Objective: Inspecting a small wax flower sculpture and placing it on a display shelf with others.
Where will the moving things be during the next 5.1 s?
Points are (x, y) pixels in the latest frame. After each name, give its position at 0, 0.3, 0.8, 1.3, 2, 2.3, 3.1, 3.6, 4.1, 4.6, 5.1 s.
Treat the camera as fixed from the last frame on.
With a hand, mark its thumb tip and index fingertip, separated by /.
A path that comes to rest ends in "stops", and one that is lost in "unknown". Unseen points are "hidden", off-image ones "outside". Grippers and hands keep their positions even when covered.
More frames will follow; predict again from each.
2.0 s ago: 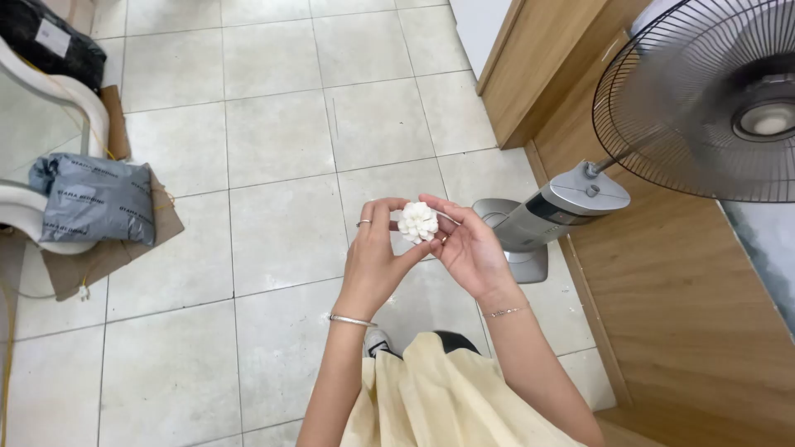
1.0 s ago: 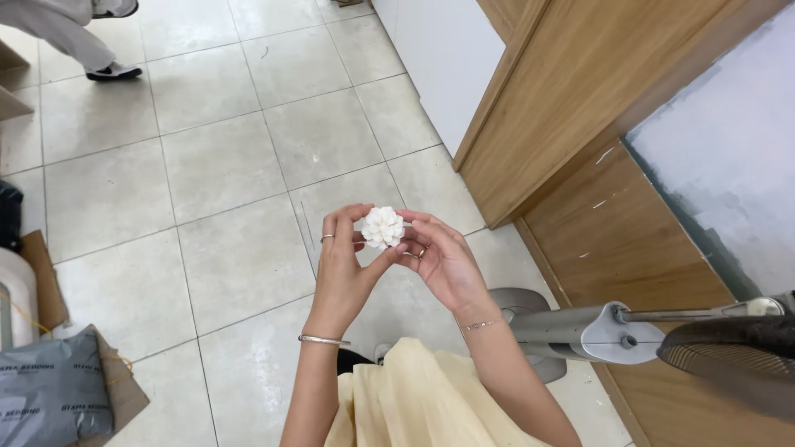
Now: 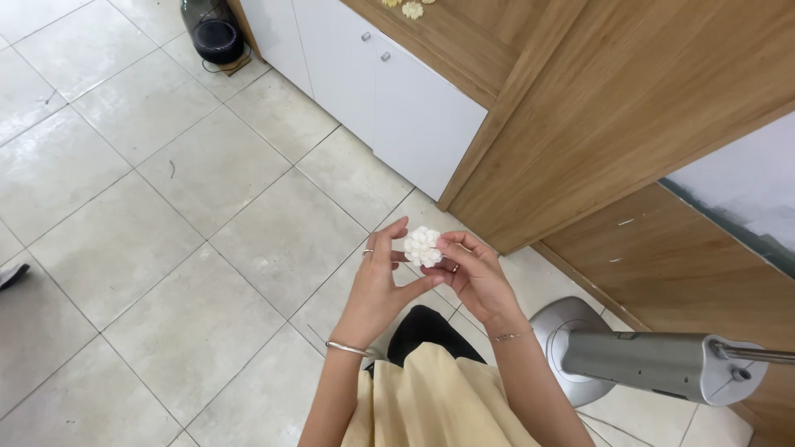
white wax flower: (422, 246) (415, 151) (427, 6) outside (437, 12) (433, 16) (436, 5) (436, 5) (436, 5) hidden hidden
left hand: (442, 280)/(404, 219) (416, 187)/(389, 143) (396, 45)/(392, 51) outside outside outside outside (386, 2)/(395, 8) (395, 105)/(403, 116) (359, 282)/(366, 293) outside
right hand: (445, 242)/(441, 240) (439, 158)/(434, 160) (447, 27)/(444, 26) (460, 20)/(459, 21) (446, 34)/(449, 35) (445, 36)/(448, 39) (445, 42)/(451, 42) (415, 60)/(421, 64) (412, 142)/(419, 140) (329, 354)/(343, 352) outside

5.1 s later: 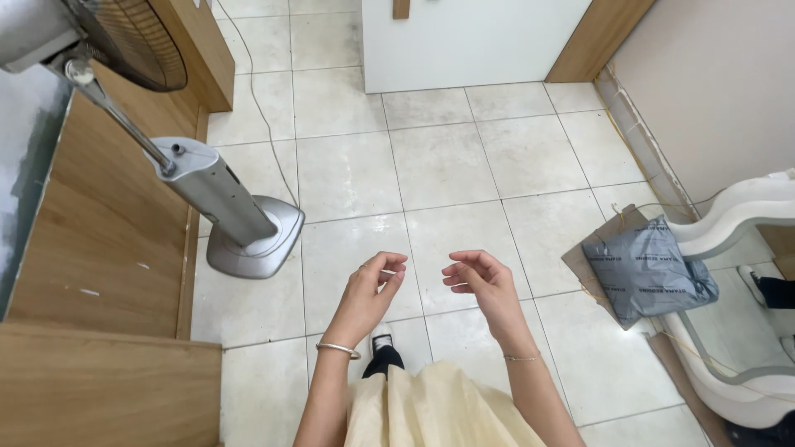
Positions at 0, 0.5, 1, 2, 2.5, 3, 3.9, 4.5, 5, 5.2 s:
left hand: (401, 273)/(403, 261) (382, 153)/(385, 148) (362, 33)/(361, 33) outside outside outside outside outside outside outside
right hand: (461, 264)/(451, 259) (423, 144)/(416, 142) (398, 22)/(391, 24) outside outside outside outside outside outside outside

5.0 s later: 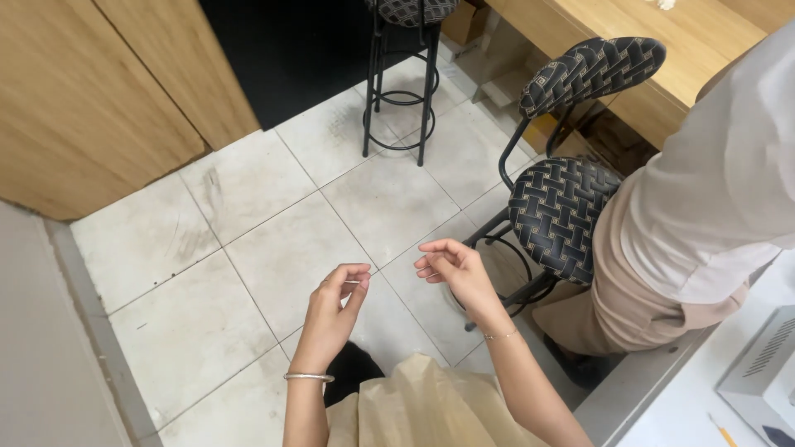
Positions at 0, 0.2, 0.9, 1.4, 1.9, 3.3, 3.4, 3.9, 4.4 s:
left hand: (365, 281)/(366, 271) (358, 220)/(363, 211) (361, 81)/(368, 78) (416, 12)/(421, 12) outside outside outside outside outside
right hand: (432, 256)/(421, 252) (423, 209)/(415, 205) (404, 87)/(399, 85) (478, 6)/(474, 4) outside outside outside/(664, 7) (656, 17)/(676, 21) (653, 13)/(671, 13)

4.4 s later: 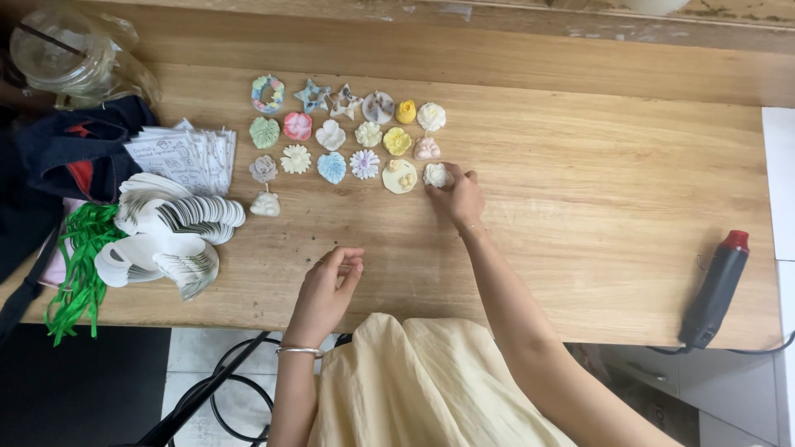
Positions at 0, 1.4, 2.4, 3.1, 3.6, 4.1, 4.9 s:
white wax rose: (436, 175) (189, 431) outside outside outside outside outside
left hand: (360, 266)/(359, 253) (238, 433)/(133, 444) outside outside outside outside outside
right hand: (428, 191)/(446, 165) (236, 340)/(198, 374) outside outside outside outside outside

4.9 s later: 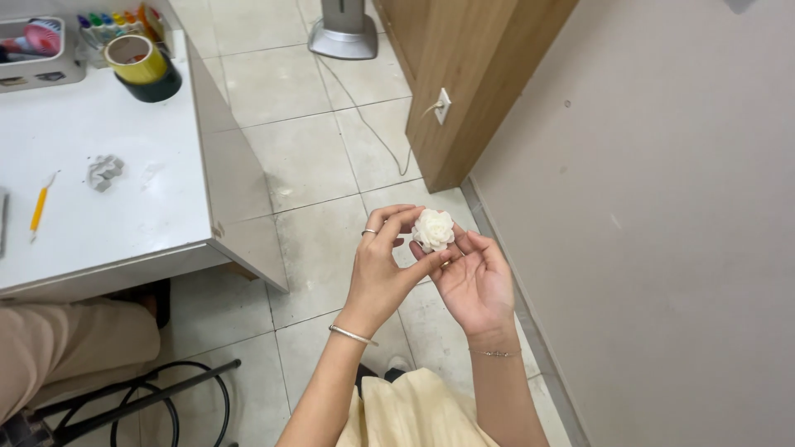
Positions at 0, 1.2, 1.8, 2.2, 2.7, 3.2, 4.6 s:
white wax rose: (432, 230) outside outside outside outside outside outside
left hand: (446, 255)/(422, 211) outside outside outside outside outside outside
right hand: (474, 233)/(441, 218) outside outside outside outside outside outside

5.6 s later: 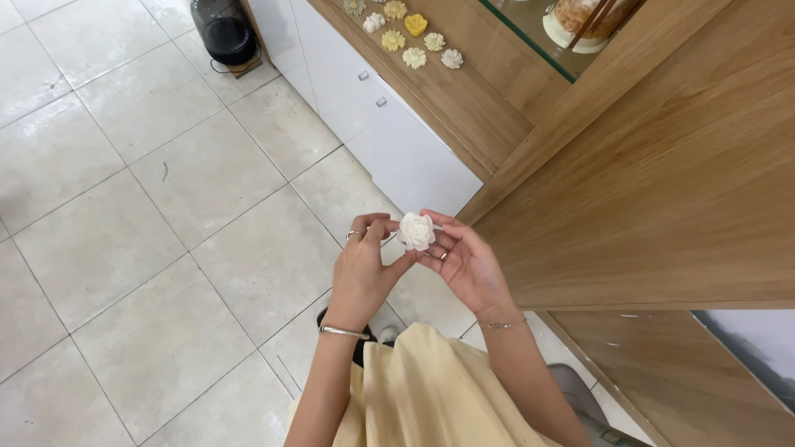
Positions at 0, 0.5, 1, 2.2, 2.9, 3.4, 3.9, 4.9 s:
white wax rose: (416, 231) (409, 103) (404, 62) (422, 90) (428, 87) (428, 87) (428, 87) hidden
left hand: (415, 253)/(395, 230) (399, 118)/(394, 97) (366, 61)/(366, 40) (375, 34)/(376, 24) (366, 18)/(372, 16) (366, 44)/(379, 48) (369, 132)/(380, 142) outside
right hand: (451, 226)/(424, 215) (425, 114)/(425, 103) (411, 71)/(415, 68) (421, 91)/(428, 97) (433, 88)/(439, 101) (403, 122)/(400, 122) (365, 199)/(368, 195) outside

